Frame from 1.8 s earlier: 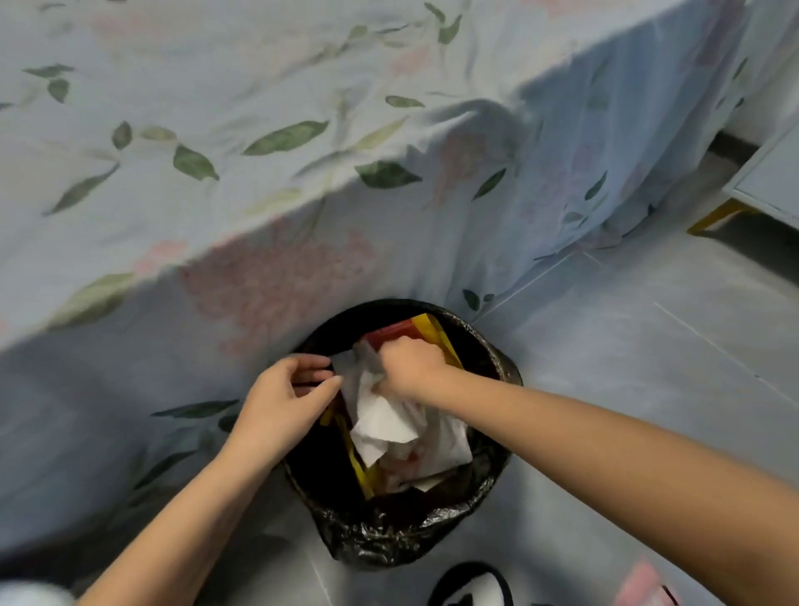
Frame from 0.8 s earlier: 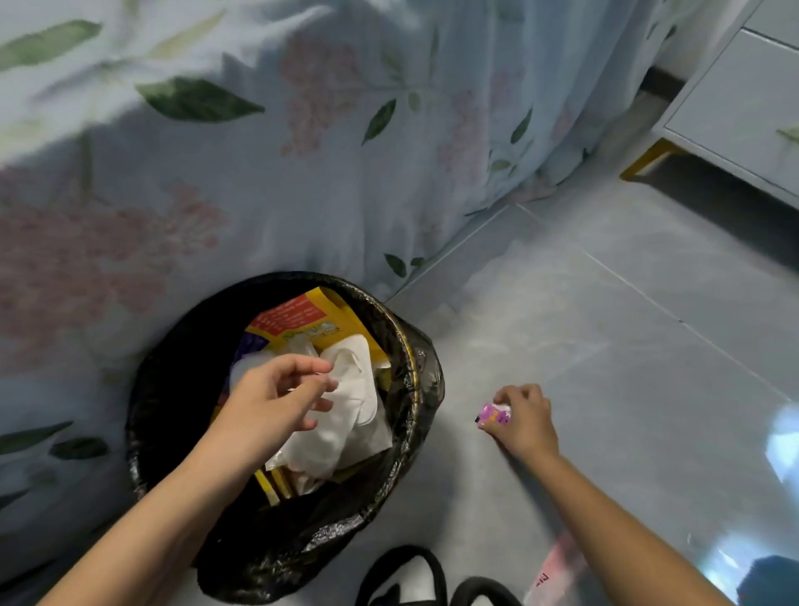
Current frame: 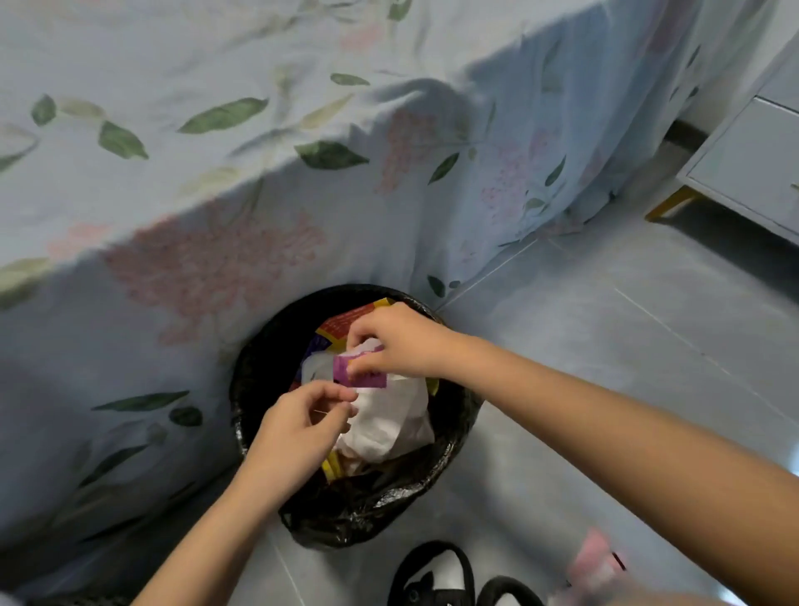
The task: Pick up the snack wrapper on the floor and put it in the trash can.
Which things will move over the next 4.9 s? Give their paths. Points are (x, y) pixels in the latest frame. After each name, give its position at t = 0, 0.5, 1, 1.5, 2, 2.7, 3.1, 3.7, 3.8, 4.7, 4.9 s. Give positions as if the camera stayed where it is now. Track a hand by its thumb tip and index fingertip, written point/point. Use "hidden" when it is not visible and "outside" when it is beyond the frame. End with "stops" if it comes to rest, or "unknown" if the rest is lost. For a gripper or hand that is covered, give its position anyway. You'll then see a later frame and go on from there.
small purple snack wrapper: (358, 369) (359, 381) (360, 391) (360, 391) (360, 391) (360, 391) (360, 391) (360, 391) (360, 391) hidden hidden
pink snack wrapper: (594, 565) (594, 565) (594, 565) (598, 560) (606, 468) (596, 458) (563, 455) (458, 310) (385, 323) (398, 458) (398, 458)
white card with frosted plastic bag: hidden hidden outside outside outside (667, 577) (656, 467) (646, 359) (633, 355) (372, 360) (340, 346)
clear plastic bag with white lettering: hidden hidden hidden hidden hidden hidden (678, 529) (665, 435) (653, 429) (450, 445) (428, 387)
left hand: (344, 404)/(359, 400) (451, 339)/(456, 348) (622, 531)/(611, 504) (581, 588)/(594, 566) (601, 457)/(593, 457) (601, 453)/(591, 452) (562, 447)/(563, 451) (462, 302)/(461, 295) (392, 313)/(389, 308) (388, 336)/(383, 333) (347, 331)/(349, 333)
right hand: (342, 369)/(348, 352) (577, 361)/(581, 342) (691, 557)/(691, 542) (702, 571)/(700, 547) outside/(677, 589) (649, 559)/(662, 557) (650, 449)/(658, 460) (639, 326)/(642, 325) (625, 318)/(627, 316) (385, 341)/(380, 305) (414, 357)/(419, 314)

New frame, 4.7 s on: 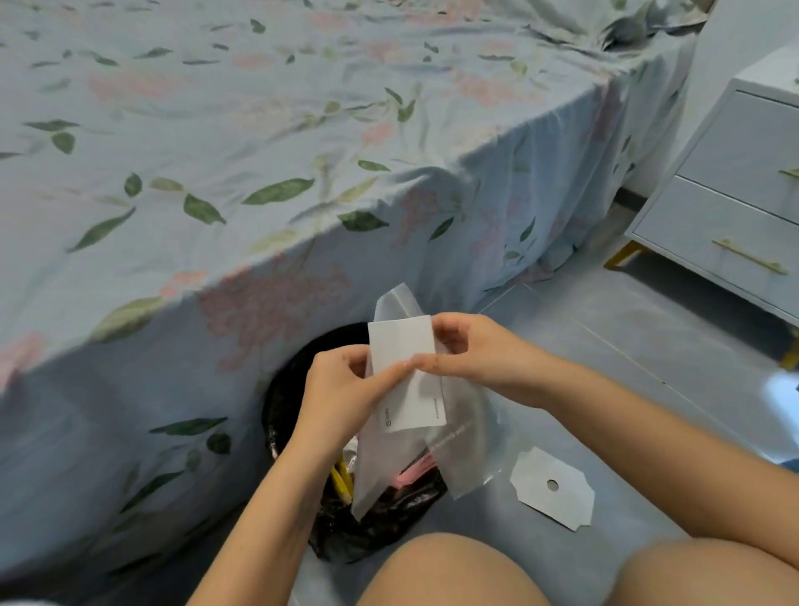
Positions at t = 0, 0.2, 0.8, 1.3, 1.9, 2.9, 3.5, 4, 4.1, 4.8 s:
white card with frosted plastic bag: (406, 374) (378, 365) (359, 404) (388, 436) (354, 454) hidden hidden hidden hidden hidden
clear plastic bag with white lettering: (468, 437) (446, 398) (460, 384) (456, 391) (378, 404) (381, 442) stops
white cardboard piece with a hole: (552, 486) (552, 486) (552, 486) (552, 486) (552, 486) (552, 486) (549, 484) (547, 468) (550, 448) (422, 383)
left hand: (414, 357)/(409, 356) (379, 355)/(378, 358) (360, 393)/(357, 401) (374, 422)/(358, 407) (323, 394)/(325, 402) (432, 403)/(445, 402) (538, 441)/(541, 437) (532, 482)/(509, 462) (539, 472)/(504, 447) (400, 385)/(401, 386)
right hand: (412, 361)/(404, 335) (433, 374)/(431, 343) (477, 381)/(493, 389) (472, 383)/(478, 379) (388, 387)/(403, 376) (524, 385)/(528, 374) (540, 486)/(560, 449) (541, 465)/(558, 452) (544, 443)/(551, 434) (534, 392)/(538, 390)

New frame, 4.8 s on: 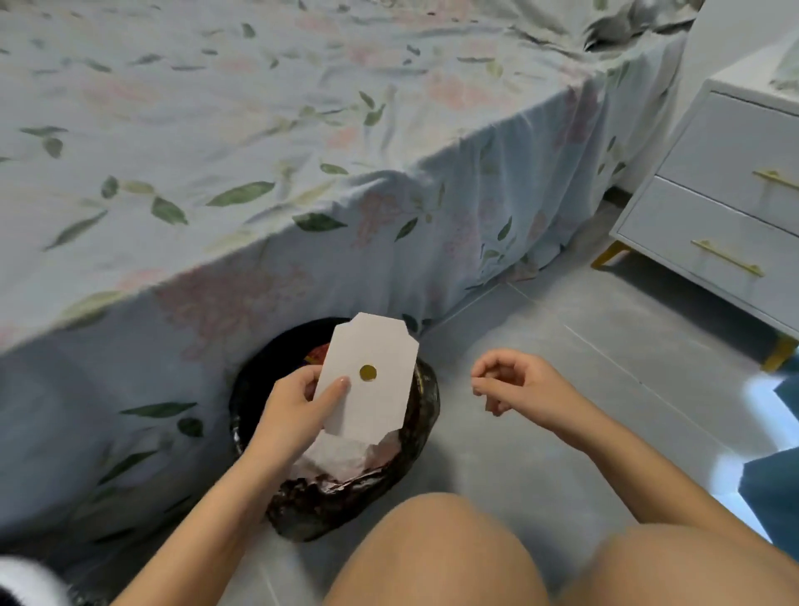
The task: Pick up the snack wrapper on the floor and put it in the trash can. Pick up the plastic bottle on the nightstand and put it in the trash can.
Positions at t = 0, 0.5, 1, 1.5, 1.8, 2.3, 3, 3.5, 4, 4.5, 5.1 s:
white cardboard piece with a hole: (368, 374) (342, 424) (347, 420) stops
left hand: (347, 375)/(350, 376) (329, 423)/(313, 432) (359, 351)/(345, 339) (487, 292)/(484, 289) (553, 205)/(543, 214) outside outside outside outside outside outside
right hand: (471, 384)/(473, 382) (476, 403)/(467, 395) (469, 372)/(465, 370) (527, 311)/(529, 307) (637, 235)/(635, 240) outside outside outside outside outside outside

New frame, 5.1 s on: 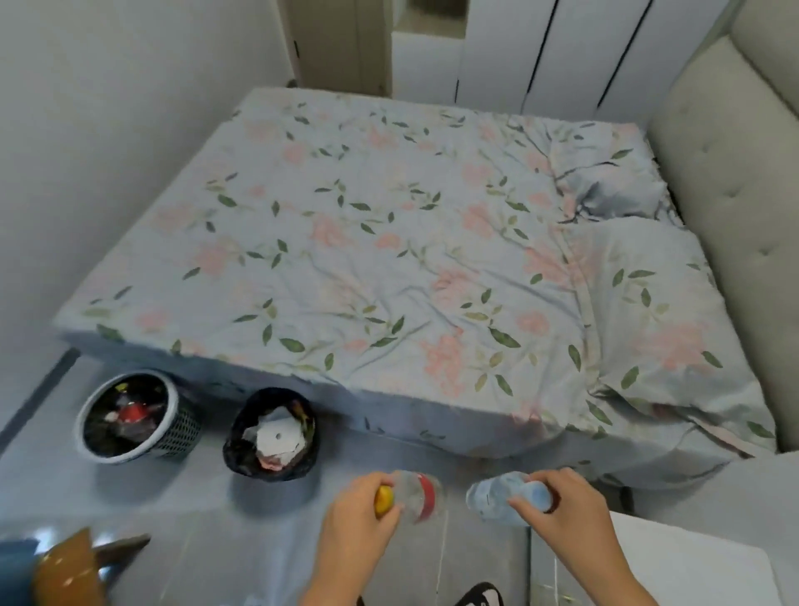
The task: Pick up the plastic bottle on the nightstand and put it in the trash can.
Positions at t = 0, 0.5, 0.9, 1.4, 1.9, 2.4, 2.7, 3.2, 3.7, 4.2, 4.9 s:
yellow-capped bottle with red label: (409, 497) (181, 495) (98, 456) (55, 429) (50, 437) (105, 428) (120, 437) (135, 442) (139, 446) (110, 440) (116, 413)
pale blue plastic bottle: (506, 497) (199, 479) (80, 430) (35, 377) (17, 376) (47, 396) (54, 400) (62, 397) (53, 391) (55, 406) (98, 425)
left hand: (402, 506)/(400, 480) (97, 509)/(91, 496) outside outside outside (43, 417)/(41, 413) (58, 420)/(57, 419) (78, 431)/(76, 430) (91, 435)/(89, 432) (50, 426)/(55, 425) (45, 426)/(54, 424)
right hand: (509, 512)/(524, 497) (227, 486)/(220, 466) (118, 429)/(107, 414) (76, 382)/(72, 366) (69, 392)/(58, 375) (91, 411)/(85, 397) (100, 415)/(93, 401) (111, 414)/(102, 400) (103, 403)/(99, 394) (92, 409)/(93, 403) (144, 421)/(139, 422)

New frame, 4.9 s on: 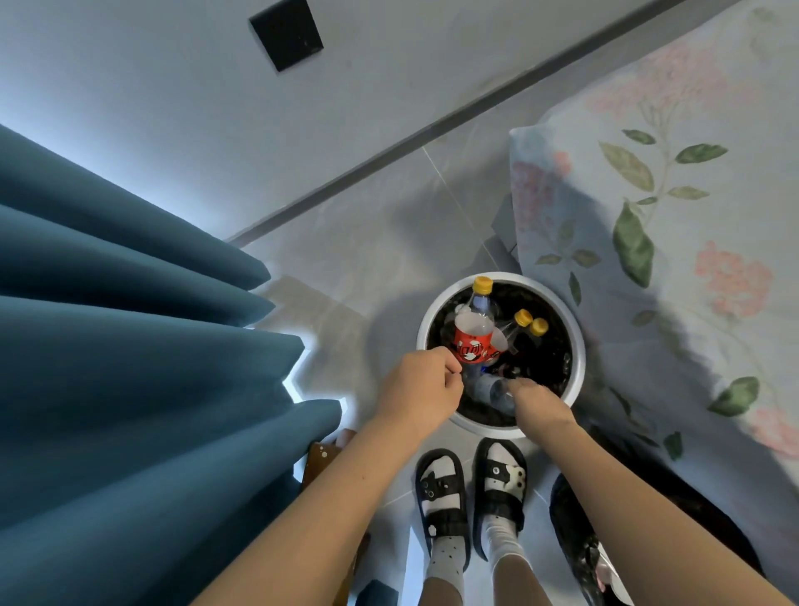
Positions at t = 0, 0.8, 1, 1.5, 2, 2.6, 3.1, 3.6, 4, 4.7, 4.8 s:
left hand: (456, 368)/(461, 362) outside unknown
right hand: (527, 408)/(505, 384) outside unknown

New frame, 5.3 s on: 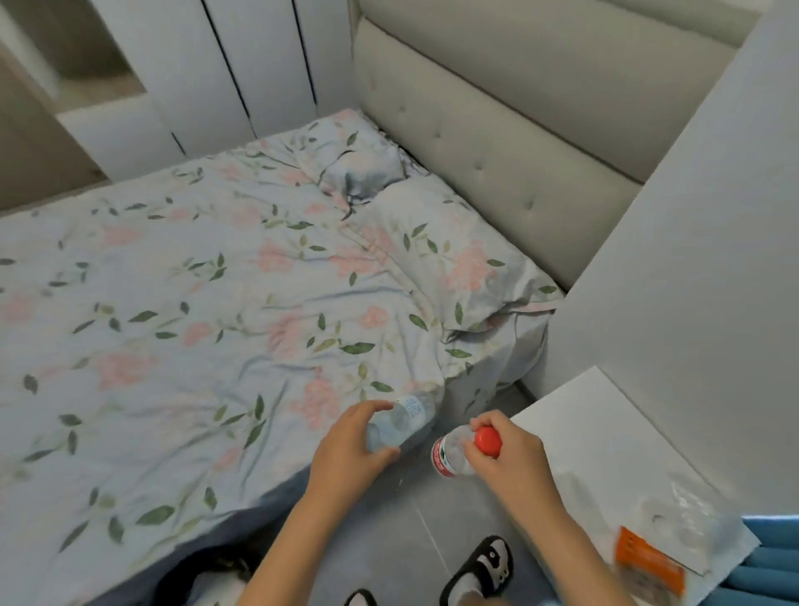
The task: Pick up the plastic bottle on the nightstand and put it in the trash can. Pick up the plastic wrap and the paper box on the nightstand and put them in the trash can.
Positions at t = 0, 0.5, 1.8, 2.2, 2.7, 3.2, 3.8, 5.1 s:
red-capped clear bottle: (462, 451) (196, 543) outside outside outside outside outside hidden
pale blue plastic bottle: (398, 422) (116, 584) outside outside outside outside outside hidden
left hand: (397, 448)/(394, 405) outside/(44, 604) outside outside outside outside outside (418, 559)/(423, 541)
right hand: (464, 446)/(471, 434) (156, 564)/(147, 552) outside outside outside outside outside outside/(479, 605)

